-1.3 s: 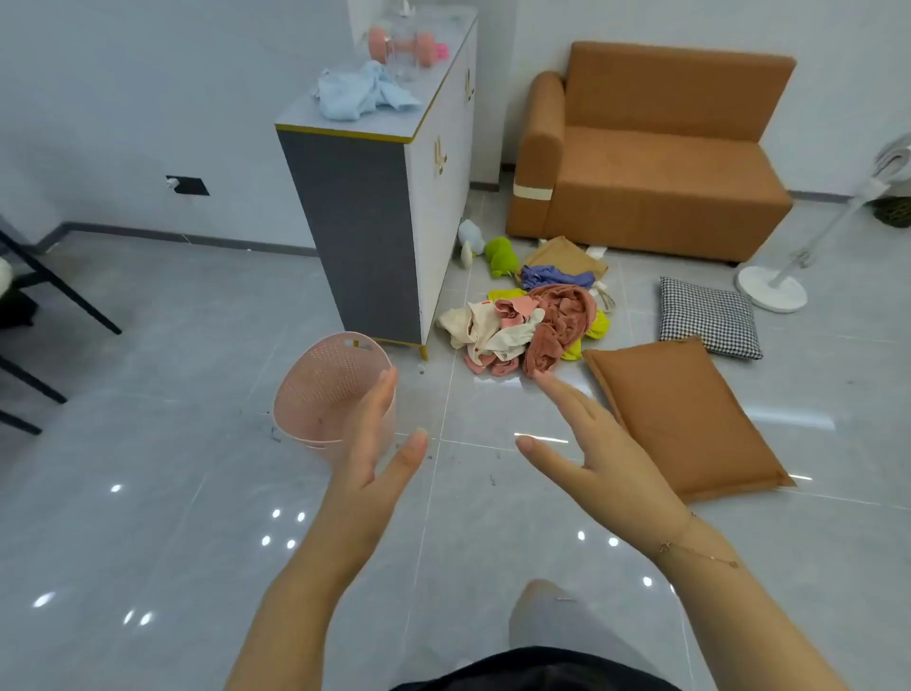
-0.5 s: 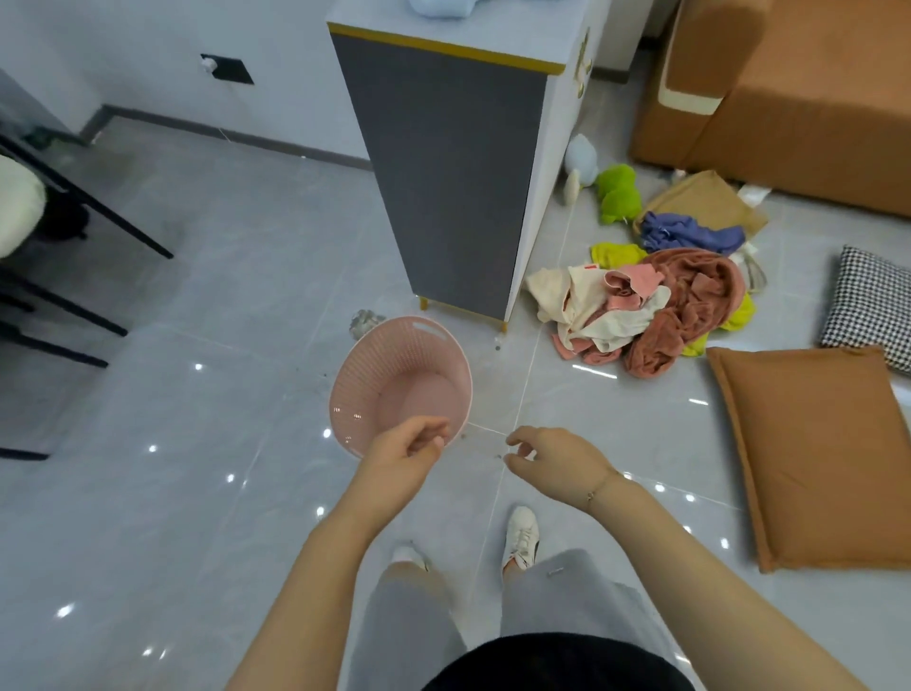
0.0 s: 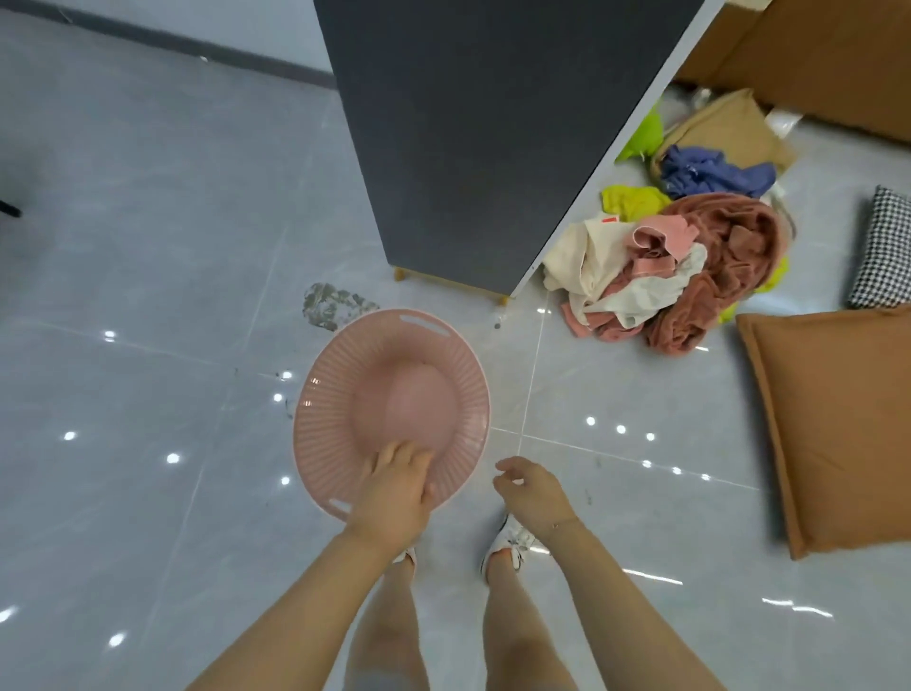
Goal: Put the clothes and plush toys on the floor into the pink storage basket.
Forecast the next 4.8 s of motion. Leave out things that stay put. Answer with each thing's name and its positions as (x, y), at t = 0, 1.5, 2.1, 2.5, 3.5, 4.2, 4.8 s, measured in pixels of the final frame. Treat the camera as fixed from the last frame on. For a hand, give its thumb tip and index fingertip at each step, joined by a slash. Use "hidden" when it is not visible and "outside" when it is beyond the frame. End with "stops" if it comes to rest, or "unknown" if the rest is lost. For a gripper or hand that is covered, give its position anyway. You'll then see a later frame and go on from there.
pink perforated storage basket: (393, 409) (682, 411) (873, 249) outside outside outside (887, 126)
left hand: (429, 503)/(434, 469) (617, 455)/(530, 391) outside outside outside outside outside
right hand: (497, 481)/(494, 469) (749, 598)/(748, 577) outside outside outside outside outside

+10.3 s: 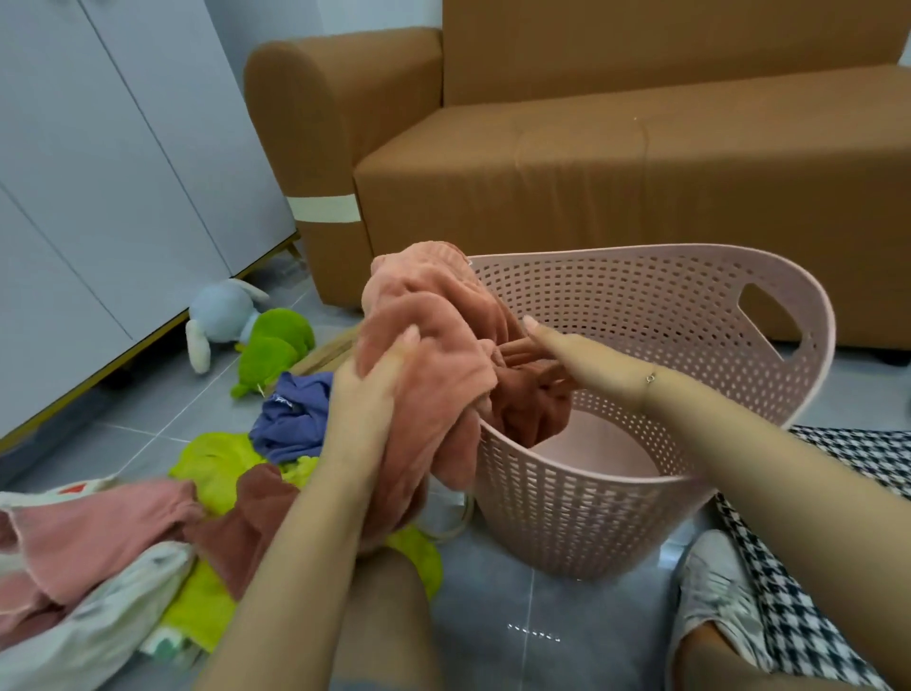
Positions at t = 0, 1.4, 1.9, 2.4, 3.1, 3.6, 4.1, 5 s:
rust-red fleece towel: (434, 378) (462, 369) (603, 361) (547, 394) (562, 408) stops
neon yellow towel: (221, 477) (221, 477) (221, 477) (221, 477) (279, 534) (274, 530) (276, 465) (403, 329)
left hand: (451, 318)/(434, 324) (337, 340)/(349, 343) (552, 359)/(548, 346) (460, 340)/(480, 322) (311, 509)/(287, 483) (257, 488)/(252, 489) (276, 342)/(271, 347) (421, 419)/(425, 377)
right hand: (518, 316)/(490, 356) (563, 347)/(575, 349) (639, 300)/(636, 305) (551, 437)/(525, 423) (326, 430)/(334, 436) (346, 433)/(344, 447) (352, 406)/(329, 367) (500, 128)/(480, 129)

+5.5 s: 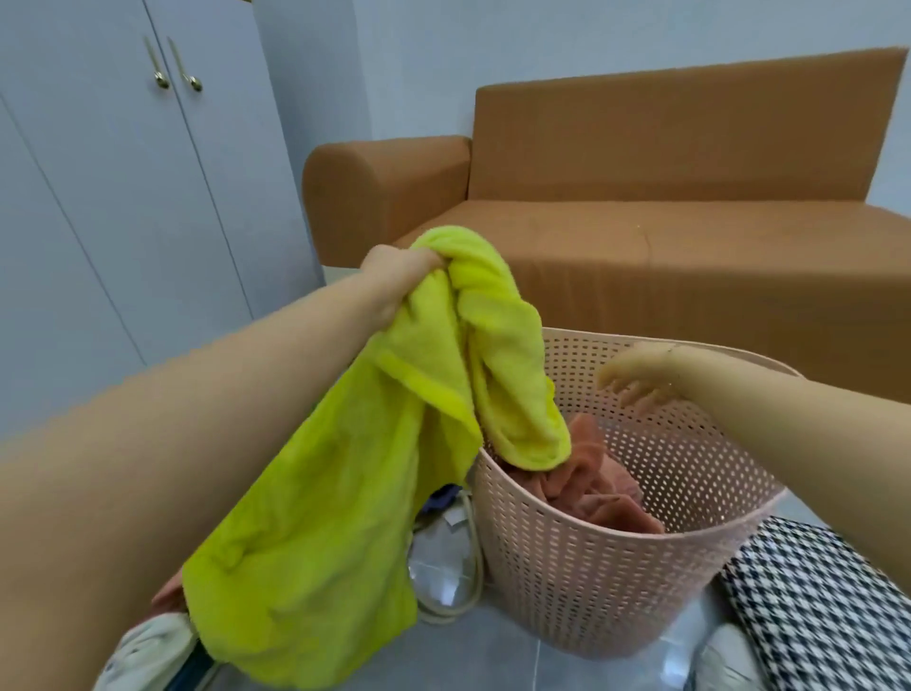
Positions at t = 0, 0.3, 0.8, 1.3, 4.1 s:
neon yellow towel: (384, 456) (406, 483) (393, 481) (453, 456) (537, 447)
left hand: (451, 263)/(433, 268) (468, 346)/(477, 315) (425, 433)/(430, 409) (523, 356)/(515, 318) (471, 362)/(469, 357)
right hand: (598, 388)/(604, 387) (579, 384)/(581, 377) (477, 435)/(480, 422) (635, 476)/(631, 438) (640, 403)/(636, 375)

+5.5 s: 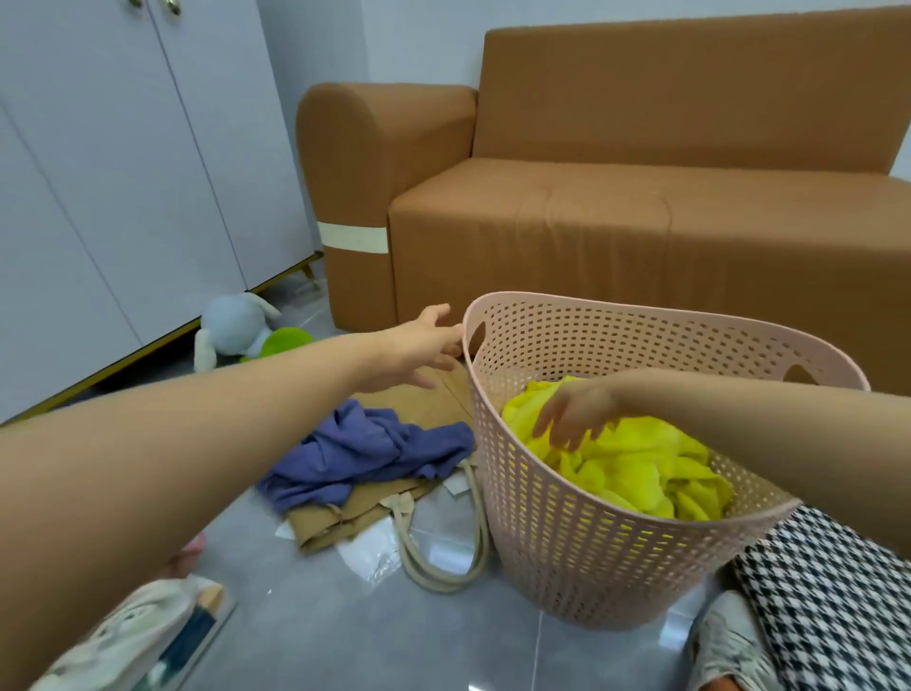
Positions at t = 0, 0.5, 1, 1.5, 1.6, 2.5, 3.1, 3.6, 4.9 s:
purple-blue shirt: (363, 453) (363, 453) (365, 439) (352, 446) (359, 449) (409, 401) (566, 227) (664, 442) (683, 458)
left hand: (466, 332)/(450, 311) (291, 421)/(297, 424) (352, 462)/(362, 417) (347, 481)/(354, 479) (350, 441)/(358, 436) (358, 320)/(377, 301) (511, 234)/(533, 208) (528, 364)/(543, 371) (232, 523)/(255, 497)
right hand: (556, 448)/(535, 446) (388, 364)/(372, 366) (412, 422)/(418, 414) (415, 425)/(411, 423) (416, 429)/(409, 422) (467, 238)/(454, 234) (678, 180)/(677, 162) (740, 454)/(734, 446) (323, 523)/(313, 530)

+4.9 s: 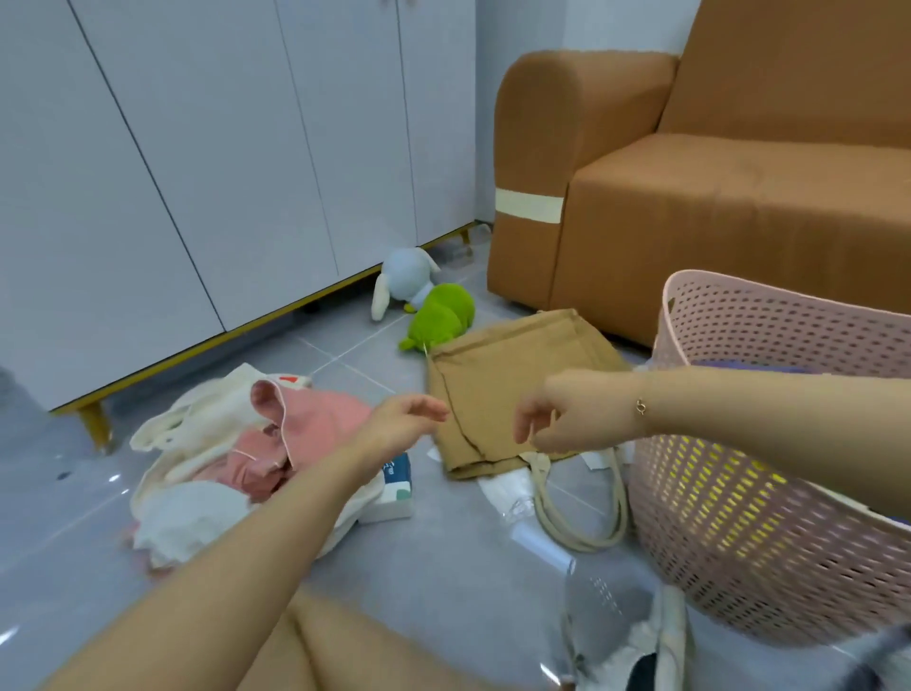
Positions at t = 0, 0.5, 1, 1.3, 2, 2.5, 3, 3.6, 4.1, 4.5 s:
pink pajama shirt with white piping: (292, 435) (310, 461) (376, 455) (456, 435) (608, 355) (742, 368) (687, 412) (748, 435) (700, 438) (720, 431)
left hand: (435, 424)/(451, 409) (347, 451)/(329, 432) (442, 420)/(443, 412) (489, 373)/(487, 360) (572, 333)/(576, 312) (833, 335)/(823, 297) (722, 370)/(666, 362) (883, 363)/(907, 351) (700, 324)/(675, 314) (777, 255)/(770, 251)
right hand: (530, 437)/(516, 442) (457, 449)/(447, 447) (455, 481)/(467, 408) (515, 387)/(507, 367) (742, 205)/(745, 201) outside outside/(870, 440) outside (862, 472)/(767, 371) (834, 487)/(870, 475)

